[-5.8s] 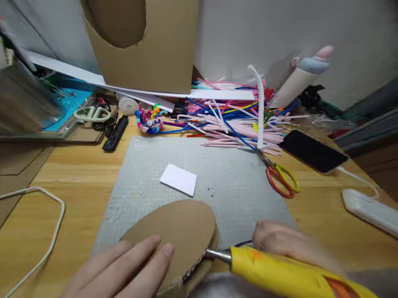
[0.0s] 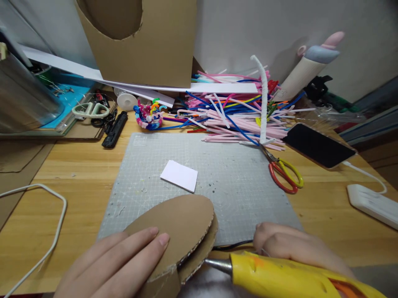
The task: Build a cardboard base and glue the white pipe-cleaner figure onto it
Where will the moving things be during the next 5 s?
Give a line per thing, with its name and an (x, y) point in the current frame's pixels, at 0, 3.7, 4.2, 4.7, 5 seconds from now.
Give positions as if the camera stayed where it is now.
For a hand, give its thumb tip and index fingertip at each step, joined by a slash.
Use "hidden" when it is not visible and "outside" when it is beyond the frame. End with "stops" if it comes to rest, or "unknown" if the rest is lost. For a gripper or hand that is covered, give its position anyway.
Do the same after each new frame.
yellow hot glue gun: (292, 279) (290, 242) (279, 207) (252, 175) (252, 175)
oval cardboard base with side strip: hidden hidden hidden (143, 217) (133, 191)
right hand: outside/(271, 283) (279, 257)/(271, 255) (259, 212)/(256, 216) (248, 191)/(251, 197) unknown

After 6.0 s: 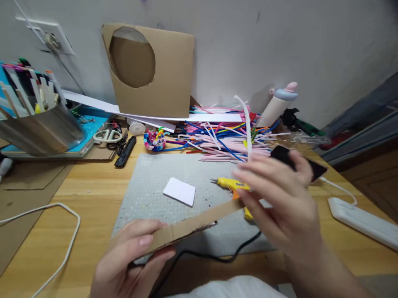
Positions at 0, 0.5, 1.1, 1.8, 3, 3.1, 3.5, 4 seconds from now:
oval cardboard base with side strip: (174, 234) (182, 239) (178, 243) (180, 243) (174, 243) (173, 244) (179, 248) (181, 247)
left hand: (155, 248)/(148, 239) (154, 252)/(155, 251) (156, 252)/(170, 260) (147, 253)/(164, 255) (150, 252)/(146, 221) (160, 253)/(157, 215) (174, 249)/(176, 241) (171, 249)/(174, 245)
right hand: (240, 193)/(233, 173) (236, 228)/(219, 228) (232, 238)/(219, 239) (234, 237)/(221, 240) (225, 237)/(216, 240) (225, 238)/(216, 241) (226, 246)/(215, 248) (227, 243)/(216, 248)

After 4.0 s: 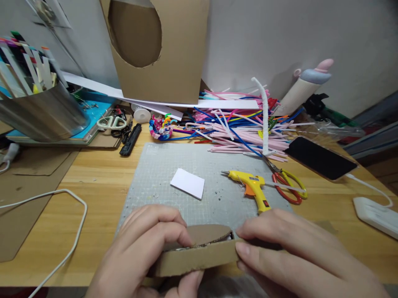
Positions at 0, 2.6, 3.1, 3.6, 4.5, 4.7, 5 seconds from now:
oval cardboard base with side strip: (196, 251) (191, 247) (193, 249) (190, 250) (187, 251) (186, 255) (184, 259)
right hand: (255, 253)/(239, 256) (229, 253)/(231, 258) (231, 260)/(209, 255) outside/(208, 250) (221, 259)/(205, 252) (227, 268)/(206, 262) (225, 279)/(208, 269)

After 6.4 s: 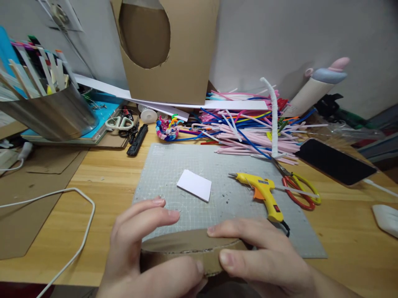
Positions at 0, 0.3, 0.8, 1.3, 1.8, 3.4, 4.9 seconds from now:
oval cardboard base with side strip: (193, 251) (193, 250) (197, 256) (197, 258) (196, 252) (200, 262) (198, 263)
left hand: (178, 258)/(196, 278) (177, 254)/(199, 269) (183, 258)/(185, 246) (185, 259)/(187, 253) (179, 257)/(191, 259) (198, 268)/(192, 259) (205, 259)/(198, 247)
right hand: (246, 278)/(221, 265) (245, 280)/(221, 267) (241, 276)/(221, 264) (243, 280)/(221, 265) (246, 282)/(220, 266) outside/(241, 266) (205, 259)/(166, 263)

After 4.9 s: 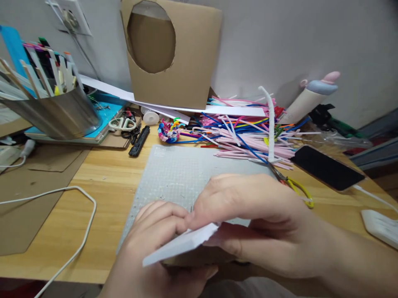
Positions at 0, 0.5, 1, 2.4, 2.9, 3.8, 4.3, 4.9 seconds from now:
oval cardboard base with side strip: (199, 257) hidden hidden (197, 250) (198, 249) (199, 246) (188, 241) (186, 250)
small white foam board rectangle: (182, 244) (175, 238) (189, 236) (224, 236) (231, 233) (238, 197) (243, 239) (226, 251)
right hand: (209, 245)/(177, 246) (191, 245)/(170, 246) (205, 227)/(197, 230) (234, 218)/(223, 220) (237, 216)/(226, 219) (231, 190)/(202, 175) (229, 266)/(219, 230) (214, 266)/(217, 281)

